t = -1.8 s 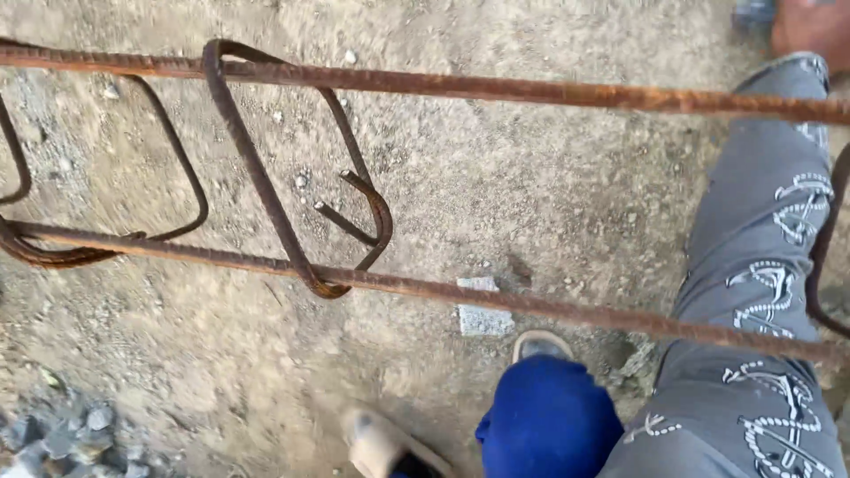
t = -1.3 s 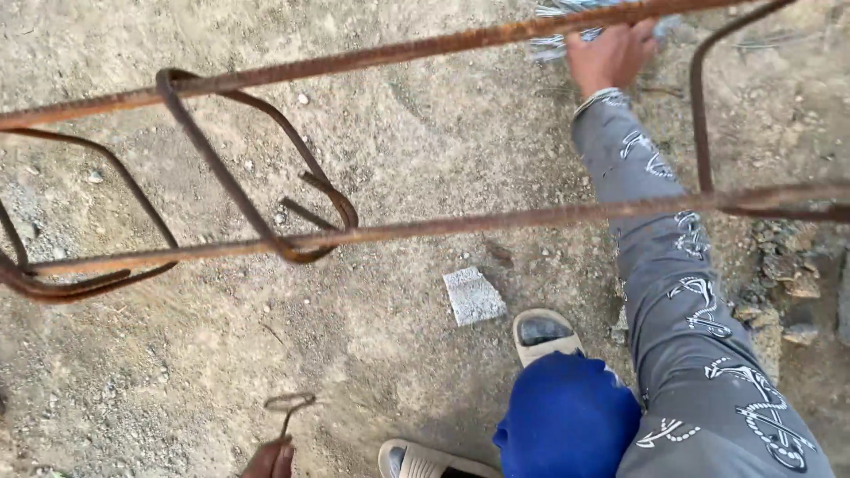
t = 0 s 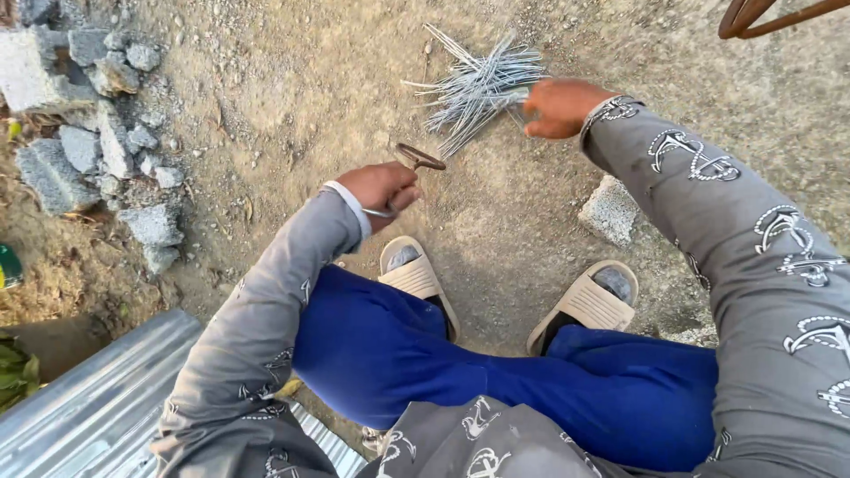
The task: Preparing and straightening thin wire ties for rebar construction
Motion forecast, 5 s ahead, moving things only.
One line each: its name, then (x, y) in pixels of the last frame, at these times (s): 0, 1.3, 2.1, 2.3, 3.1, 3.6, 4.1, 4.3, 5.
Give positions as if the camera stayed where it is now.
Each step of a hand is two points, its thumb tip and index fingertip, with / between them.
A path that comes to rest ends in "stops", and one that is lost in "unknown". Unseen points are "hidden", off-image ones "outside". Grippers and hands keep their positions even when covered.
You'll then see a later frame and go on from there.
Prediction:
bundle of thin wire ties: (481, 90) (485, 107) (476, 72) (503, 71) (474, 120) (442, 90) (431, 76) (428, 73) (391, 35)
metal tying hook with loop handle: (413, 166) (492, 192) (481, 215) stops
left hand: (411, 193)/(402, 197) (502, 235)/(497, 178) (430, 137)/(415, 50) (455, 134)/(407, 96) (455, 81)/(462, 98) (420, 38)/(452, 63) (396, 23)/(433, 40) (382, 26)/(427, 29) outside
right hand: (529, 129)/(533, 118) (515, 83)/(511, 78) (492, 57)/(484, 57) (502, 38)/(493, 39) (456, 13)/(448, 4) (482, 14)/(459, 54) outside outside outside

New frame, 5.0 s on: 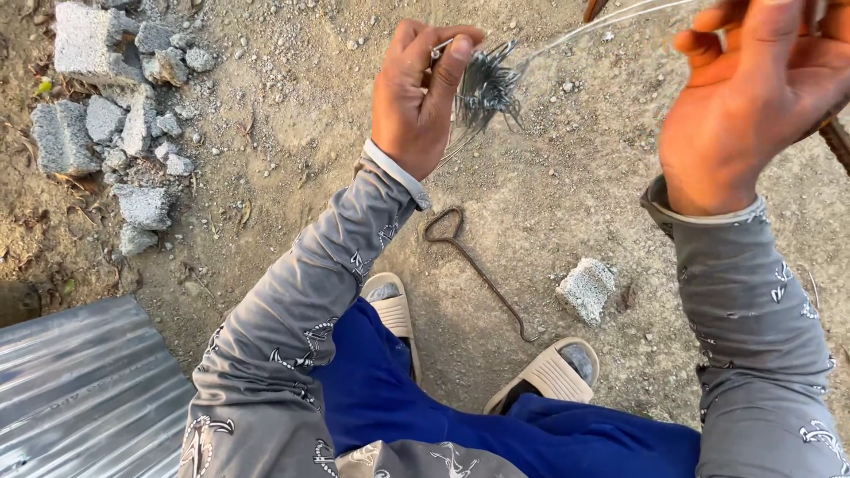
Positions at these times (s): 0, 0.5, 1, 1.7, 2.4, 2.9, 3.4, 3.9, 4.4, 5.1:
bundle of thin wire ties: (486, 88) (468, 100) (481, 104) (485, 97) (502, 111) (491, 102) (487, 91) (474, 117) (483, 122) (485, 123)
single folded wire tie: (611, 20) (602, 41) (543, 65) (483, 82) hidden hidden hidden hidden hidden hidden
left hand: (465, 45)/(479, 40) (467, 65)/(455, 54) (480, 66)/(470, 57) (468, 50)/(456, 50) (495, 75)/(487, 70) (483, 62)/(474, 61) (478, 52)/(469, 45) (476, 69)/(452, 51) (488, 68)/(467, 51) (478, 64)/(474, 64)
right hand: outside (699, 77)/(737, 51) (613, 86)/(624, 67) (485, 193)/(532, 80) (516, 153)/(628, 33) (487, 160)/(534, 63) (483, 164)/(496, 82) (483, 173)/(492, 100) (507, 113)/(505, 106) (610, 38)/(611, 40)

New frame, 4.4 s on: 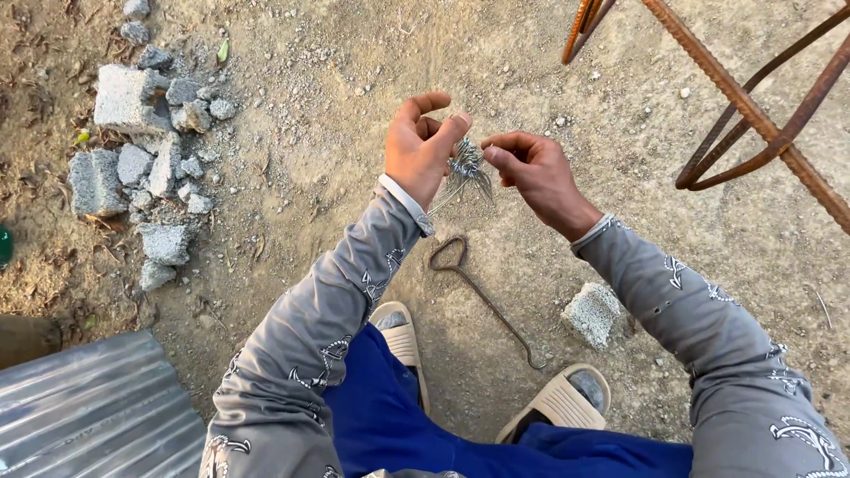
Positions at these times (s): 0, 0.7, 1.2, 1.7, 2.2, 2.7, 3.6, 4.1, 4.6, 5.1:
bundle of thin wire ties: (465, 162) (464, 163) (454, 168) (469, 172) (480, 156) (501, 197) (496, 215) (500, 206) stops
single folded wire tie: hidden (526, 130) (537, 121) (556, 133) (537, 121) (558, 135) (511, 111) (525, 105) (512, 116) (510, 116)
left hand: (464, 116)/(446, 102) (453, 114)/(451, 113) (448, 111)/(445, 113) (465, 122)/(457, 120) (500, 166)/(510, 129) (527, 203)/(522, 190) (530, 194)/(521, 188) (523, 185)/(517, 176) stops
right hand: (486, 153)/(484, 146) (567, 85)/(569, 87) (595, 77)/(599, 74) (607, 71)/(607, 64) (591, 63)/(598, 57) (599, 69)/(598, 66) (522, 132)/(521, 116) (517, 149)/(525, 101) (508, 158)/(500, 120) (513, 158)/(502, 119)

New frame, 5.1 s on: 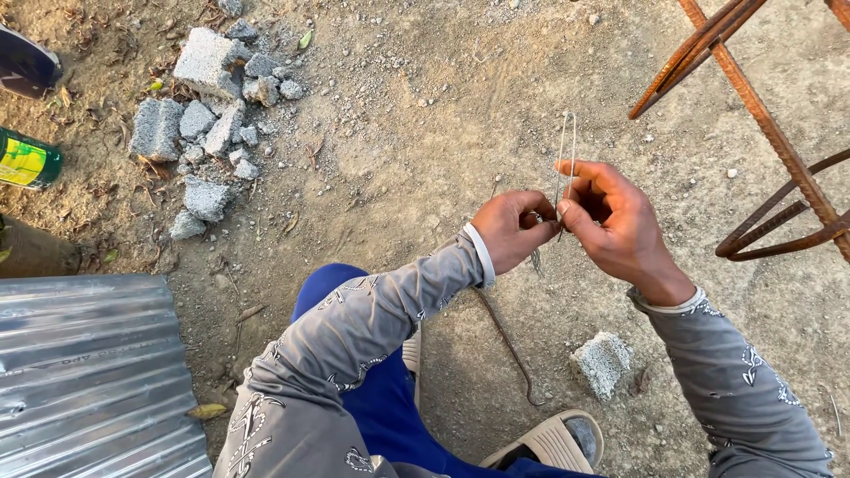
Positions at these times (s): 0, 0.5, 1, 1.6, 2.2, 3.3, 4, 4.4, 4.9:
bundle of thin wire ties: (535, 244) (539, 248) (543, 256) (539, 272) stops
single folded wire tie: (566, 166) (573, 169) (574, 169) (593, 184) (599, 180) (582, 193) (597, 184) (605, 181) (607, 180)
left hand: (555, 231)/(556, 224) (558, 233)/(563, 225) (574, 240)/(555, 235) (573, 250)/(550, 251) (573, 248)/(545, 249) (577, 251)/(550, 257) (577, 231)/(554, 250) (573, 220)/(545, 249) (574, 223)/(543, 248)
right hand: (564, 202)/(561, 166) (560, 205)/(558, 181) (561, 202)/(559, 177) (578, 191)/(577, 193) (589, 178)/(593, 187) (562, 183)/(569, 177) (577, 176)/(580, 169) (584, 172)/(592, 158) (592, 168)/(593, 159)

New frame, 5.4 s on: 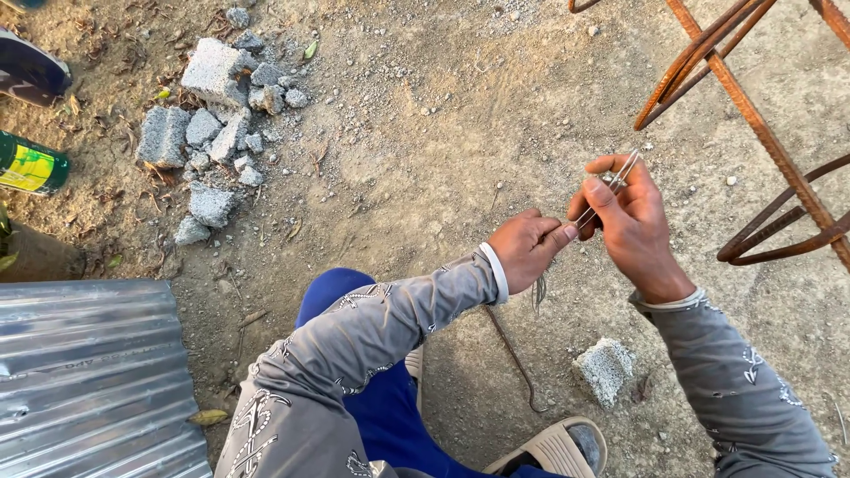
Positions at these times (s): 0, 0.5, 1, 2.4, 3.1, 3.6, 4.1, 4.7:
bundle of thin wire ties: (539, 283) (533, 253) (526, 221) (536, 213) (526, 205) (533, 204) (526, 203) (530, 210)
single folded wire tie: (606, 190) (583, 205) (556, 233) (545, 204) (543, 201) (538, 207) (541, 199) (551, 201)
left hand: (573, 229)/(547, 256) (547, 202)/(542, 218) (545, 177)/(537, 192) (542, 146)/(540, 177) (549, 146)/(535, 177) (555, 148)/(535, 176) (547, 143)/(536, 172) (551, 150)/(541, 178)
right hand: (595, 180)/(594, 167) (586, 199)/(567, 193) (559, 225)/(542, 220) (556, 216)/(540, 251) (547, 221)/(531, 244) (536, 233)/(522, 254) (545, 228)/(533, 251) (565, 216)/(554, 263)

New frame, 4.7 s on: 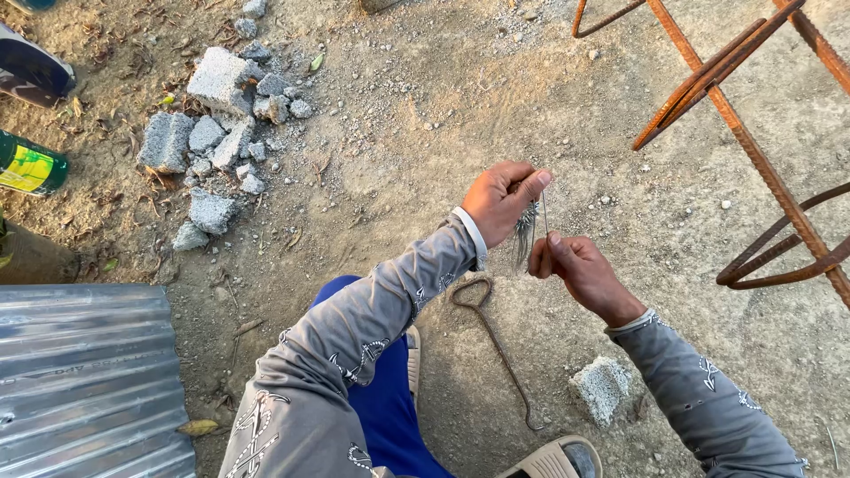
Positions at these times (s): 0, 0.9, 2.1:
bundle of thin wire ties: (525, 226) (528, 231) (545, 275)
left hand: (545, 170)/(535, 196) (551, 187)/(536, 209) (569, 233)/(555, 247)
right hand: (556, 233)/(547, 279) (553, 228)/(533, 260) (648, 91)/(649, 81)

